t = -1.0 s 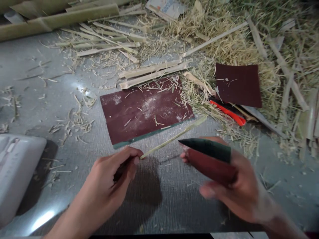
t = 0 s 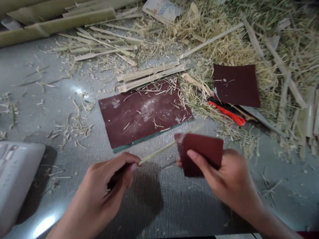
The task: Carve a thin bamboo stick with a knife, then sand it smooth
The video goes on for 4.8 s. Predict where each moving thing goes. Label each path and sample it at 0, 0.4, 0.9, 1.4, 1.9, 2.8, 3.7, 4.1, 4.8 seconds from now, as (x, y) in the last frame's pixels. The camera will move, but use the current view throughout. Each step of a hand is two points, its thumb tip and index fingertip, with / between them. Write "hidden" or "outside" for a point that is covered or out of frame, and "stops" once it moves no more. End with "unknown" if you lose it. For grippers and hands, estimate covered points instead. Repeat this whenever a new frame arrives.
thin bamboo stick: (166, 147) (161, 139) (183, 149) (174, 145) (170, 145) (164, 149) (148, 130) (155, 131) (146, 131)
folded maroon sandpaper piece: (201, 154) (222, 147) (183, 168) (185, 179) (227, 148) (241, 151) (226, 168) (145, 185) (162, 164)
left hand: (134, 165)/(139, 171) (133, 162)/(137, 162) (146, 172)/(150, 177) (144, 165)/(148, 172) (143, 164)/(147, 175) (133, 167)/(140, 169) (115, 160)/(122, 151) (116, 159)/(122, 156) (114, 158)/(121, 155)
right hand: (194, 151)/(188, 156) (207, 148)/(199, 148) (183, 167)/(175, 168) (182, 180)/(170, 177) (205, 151)/(198, 157) (223, 149)/(215, 147) (213, 169)/(211, 164) (158, 191)/(150, 188) (163, 168)/(165, 170)

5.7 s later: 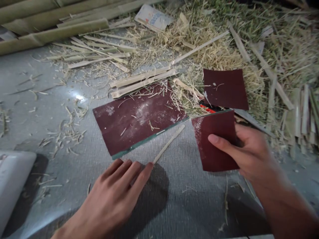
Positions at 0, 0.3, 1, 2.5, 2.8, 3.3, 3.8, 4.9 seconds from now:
thin bamboo stick: (162, 151) (163, 153) (163, 144) (161, 143) (161, 142) (162, 152) stops
folded maroon sandpaper piece: (216, 141) (212, 153) (218, 138) (211, 132) (213, 130) (185, 140) (185, 139) (182, 142)
left hand: (137, 180)/(153, 168) (145, 180)/(153, 168) (141, 175)/(156, 158) (141, 170)/(154, 157) (142, 166)/(152, 155) (149, 172)/(153, 167) stops
right hand: (208, 137)/(206, 136) (205, 145)/(204, 149) (212, 139)/(207, 127) (199, 133)/(201, 129) (199, 133)/(201, 128) (178, 141)/(183, 140) (181, 136)/(186, 137) (182, 137)/(189, 140)

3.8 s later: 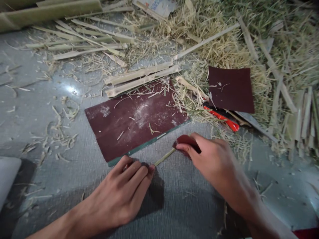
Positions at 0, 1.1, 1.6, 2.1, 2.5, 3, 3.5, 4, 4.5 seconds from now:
folded maroon sandpaper piece: (187, 143) (183, 145) (189, 141) (199, 132) (184, 145) (192, 136) (198, 132) (196, 133) (188, 140)
left hand: (150, 180)/(154, 173) (151, 181)/(154, 173) (146, 178)/(155, 171) (147, 180)/(158, 172) (149, 182)/(160, 174) stops
right hand: (182, 140)/(187, 139) (183, 141)/(190, 143) (183, 142)/(191, 146) (185, 138)/(194, 143) (184, 141)/(191, 145) (185, 140)/(191, 142) stops

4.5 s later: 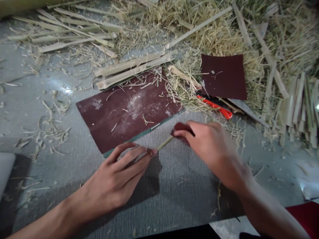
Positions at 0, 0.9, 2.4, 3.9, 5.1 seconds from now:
folded maroon sandpaper piece: (182, 130) (188, 123) (190, 128) (193, 123) (191, 123)
left hand: (142, 171)/(156, 161) (144, 170)/(154, 161) (142, 164)/(146, 157) (144, 166)/(146, 162) (144, 166)/(147, 161)

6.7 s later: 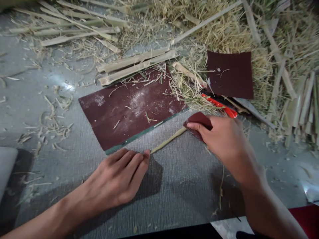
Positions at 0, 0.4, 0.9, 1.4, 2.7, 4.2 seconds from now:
thin bamboo stick: (164, 143) (164, 145) (164, 144) (164, 143) (163, 145) (162, 152)
folded maroon sandpaper piece: (199, 123) (191, 128) (194, 124) (198, 122) (184, 135) (206, 123)
left hand: (146, 163)/(148, 161) (145, 164)/(148, 162) (146, 164)/(147, 163) (145, 164)/(147, 161) (146, 165)/(147, 163) (133, 162)/(130, 171)
right hand: (183, 128)/(192, 132) (183, 127)/(190, 132) (183, 127)/(191, 129) (184, 127)/(190, 128) (182, 130)/(189, 132) (192, 122)/(195, 120)

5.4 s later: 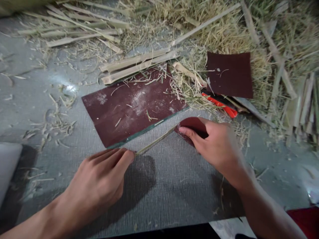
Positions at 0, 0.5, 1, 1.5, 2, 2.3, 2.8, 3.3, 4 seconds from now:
thin bamboo stick: (155, 142) (156, 143) (157, 142) (157, 144) (157, 145) (158, 145) (157, 148) (158, 149) (158, 151)
folded maroon sandpaper piece: (192, 127) (181, 130) (185, 124) (179, 128) (177, 131) (180, 129) (174, 136) (176, 135) (176, 139)
left hand: (118, 162)/(133, 163) (119, 169)/(147, 152) (128, 167)/(148, 153) (131, 168)/(147, 153) (127, 168)/(148, 157) (128, 170)/(149, 156) (131, 176)/(149, 158) (132, 174)/(151, 158) (130, 177)/(150, 158)
right hand: (180, 130)/(180, 128) (172, 132)/(178, 132) (174, 130)/(184, 133) (172, 129)/(180, 131) (174, 128)/(180, 130) (173, 131)/(179, 132) (172, 133)/(180, 136) (172, 133)/(179, 134) (175, 134)/(181, 135)

